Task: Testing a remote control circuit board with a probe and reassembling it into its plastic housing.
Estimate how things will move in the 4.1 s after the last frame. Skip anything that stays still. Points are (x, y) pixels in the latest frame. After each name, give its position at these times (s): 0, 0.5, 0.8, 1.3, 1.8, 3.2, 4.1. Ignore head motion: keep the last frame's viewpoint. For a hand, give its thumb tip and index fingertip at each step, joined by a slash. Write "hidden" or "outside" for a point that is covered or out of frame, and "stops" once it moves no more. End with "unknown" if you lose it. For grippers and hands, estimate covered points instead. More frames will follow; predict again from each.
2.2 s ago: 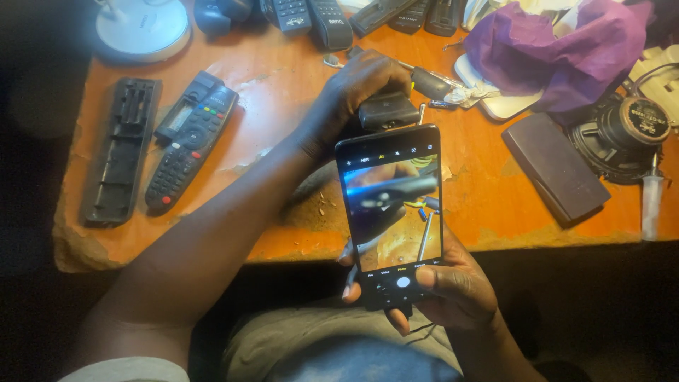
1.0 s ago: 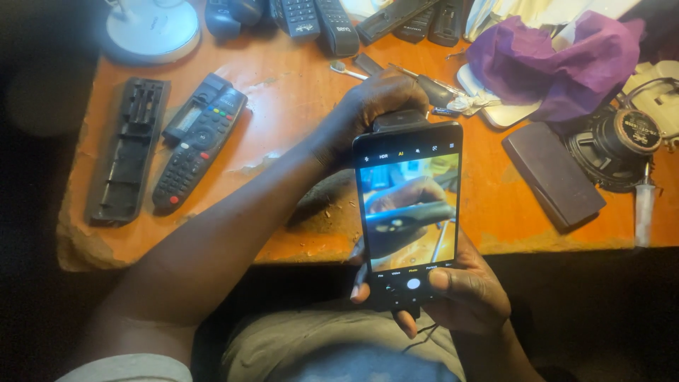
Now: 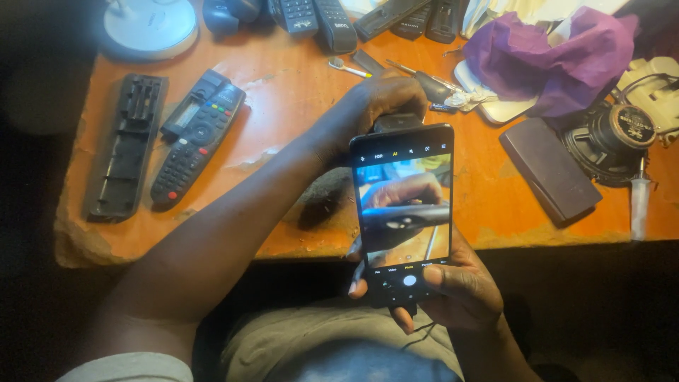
black smartphone: (405, 216) (401, 214) (399, 214) (458, 191) (464, 174) (419, 126) (419, 126)
long black remote control: (399, 121) (411, 119) (414, 117) (374, 77) (329, 48) (335, 82) (329, 74)
black and blue battery: hidden hidden hidden (404, 111) (404, 111) hidden (381, 118)
left hand: (422, 129)/(418, 121) (427, 132)/(422, 117) (427, 131)/(423, 116) (403, 77)/(410, 76) (339, 11)/(350, 7) (320, 11)/(380, 14) (336, 19)/(348, 52)
right hand: (424, 269)/(389, 204) (423, 269)/(377, 218) (420, 269)/(377, 222) (480, 238)/(446, 204) (494, 181)/(472, 162) (372, 102)/(363, 97) (386, 119)/(378, 110)

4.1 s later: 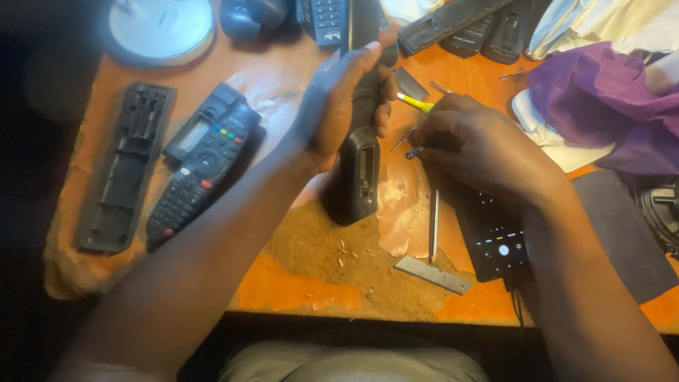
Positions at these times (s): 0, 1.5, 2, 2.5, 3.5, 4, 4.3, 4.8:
long black remote control: (362, 111) (365, 125) (365, 128) (355, 121) (375, 122) (369, 114) stops
black and blue battery: (416, 153) hidden (371, 173) (361, 175) (380, 174) (378, 165) (380, 164) (383, 167)
blue battery: hidden hidden (485, 137) (485, 137) (460, 134) (446, 132) (420, 145) (410, 166)
left hand: (378, 48)/(388, 86) (383, 46)/(387, 62) (386, 50)/(392, 58) (361, 47)/(377, 50) (400, 100)/(400, 61) (370, 48)/(389, 49) (367, 46)/(392, 55) (365, 47)/(389, 58)
right hand: (422, 157)/(414, 144) (380, 158)/(381, 154) (371, 166)/(381, 162) (380, 173)/(362, 152) (474, 141)/(478, 134) (447, 117)/(452, 117) (432, 121)/(430, 132) (408, 150)/(407, 148)

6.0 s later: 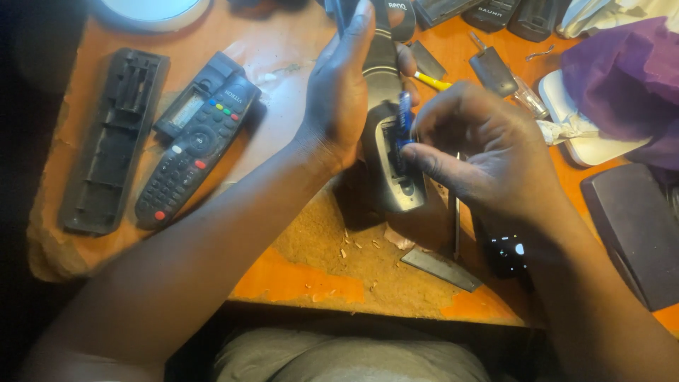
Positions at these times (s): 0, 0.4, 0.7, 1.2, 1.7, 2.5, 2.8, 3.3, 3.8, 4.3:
black smartphone: (503, 228) (503, 228) (503, 228) (503, 228) (503, 228) (496, 223) (526, 224) outside outside outside
long black remote control: (382, 95) (395, 100) (381, 89) (377, 87) (377, 95) (443, 13) (452, 21) (443, 77) (477, 117) (492, 127)
blue battery: (405, 119) (398, 132) (390, 146) (391, 144) hidden hidden hidden hidden hidden hidden
left hand: (362, 7)/(402, 25) (391, 23)/(424, 35) (364, 5)/(398, 25) outside/(395, 22) outside/(393, 60) (443, 72)/(452, 6) (433, 85)/(468, 6) (434, 112)/(484, 59) (485, 144)/(487, 134) (482, 151)/(484, 142)
right hand: (403, 156)/(422, 138) (398, 151)/(408, 130) (411, 173)/(396, 166) (384, 177)/(412, 119) (443, 106)/(447, 73) (479, 249)/(549, 175) (519, 241)/(552, 175) outside/(467, 276) outside/(438, 283) outside/(421, 281)

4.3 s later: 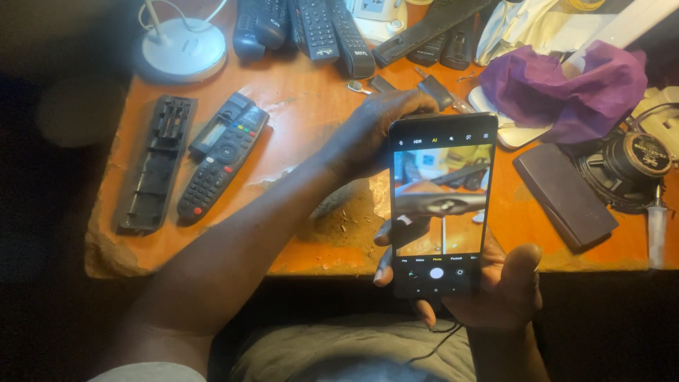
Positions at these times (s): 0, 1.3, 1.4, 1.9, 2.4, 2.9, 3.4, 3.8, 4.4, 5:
black smartphone: (439, 207) (432, 205) (429, 206) (417, 207) (420, 208) (411, 207) (427, 207) (428, 207) (457, 191) (438, 145)
long black remote control: (435, 114) (416, 116) (415, 116) (420, 112) (416, 105) (412, 103) (396, 95) (383, 89) (365, 81) (415, 139)
left hand: (433, 131)/(432, 123) (427, 142)/(433, 123) (426, 141)/(432, 124) (424, 137)/(429, 118) (428, 126)/(425, 111) (429, 132)/(426, 107) (428, 144)/(430, 125) (431, 150)/(435, 128) (383, 63)/(392, 82) (443, 114)/(453, 126)
right hand: (533, 252)/(404, 204) (519, 249)/(385, 206) (518, 251)/(385, 204) (507, 250)/(388, 200) (507, 250)/(394, 229) (501, 247)/(388, 231) (515, 250)/(392, 209) (516, 253)/(389, 204) (532, 225)/(426, 201) (447, 178)/(434, 158)

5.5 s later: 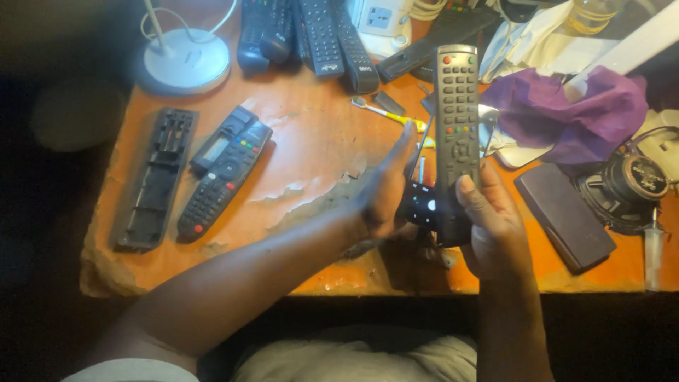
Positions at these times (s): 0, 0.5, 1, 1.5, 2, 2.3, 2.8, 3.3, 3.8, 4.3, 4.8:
black smartphone: (430, 175) (420, 138) (409, 111) (416, 114) (451, 140) (449, 181) (433, 228) (456, 218) (446, 218) stops
long black remote control: (457, 143) (578, 107) (512, 26) (478, 92) (472, 83) (455, 96) (461, 108) (460, 120) (460, 131) (459, 134) (446, 130)
left hand: (422, 117)/(449, 117) (393, 105)/(458, 137) (388, 89)/(454, 85) (405, 106)/(461, 128) (431, 127)/(488, 148) (391, 154)/(459, 173) (391, 223)/(462, 221) (412, 227)/(478, 227) (408, 224)/(465, 215) (405, 230)/(464, 222) (404, 226)/(460, 221)
right hand: (463, 178)/(454, 153) (544, 141)/(560, 94) (463, 71)/(466, 49) (427, 116)/(426, 104) (442, 117)/(446, 106) (455, 109)/(457, 101) (421, 127)/(422, 118) (418, 144)/(412, 133) (414, 139)/(408, 132) (423, 142)/(414, 134) (419, 133)/(416, 133)

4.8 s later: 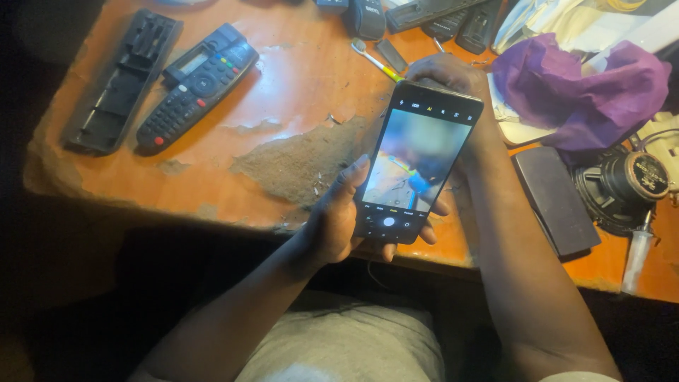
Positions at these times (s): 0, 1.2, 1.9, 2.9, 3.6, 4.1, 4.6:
black smartphone: (415, 162) (413, 161) (411, 161) (382, 144) (372, 140) stops
long black remote control: (440, 85) (453, 87) (461, 75) (484, 39) (482, 44) (499, 25) (488, 16)
left hand: (368, 162)/(434, 177) (365, 159)/(430, 175) (362, 160)/(430, 169) (339, 142)/(416, 155) (334, 134)/(406, 137) stops
right hand: (412, 84)/(408, 84) (413, 86)/(405, 75) (413, 135)/(408, 128) (452, 49)/(451, 43) (490, 48)/(471, 46) (483, 61)/(524, 37) (490, 58)/(500, 43)

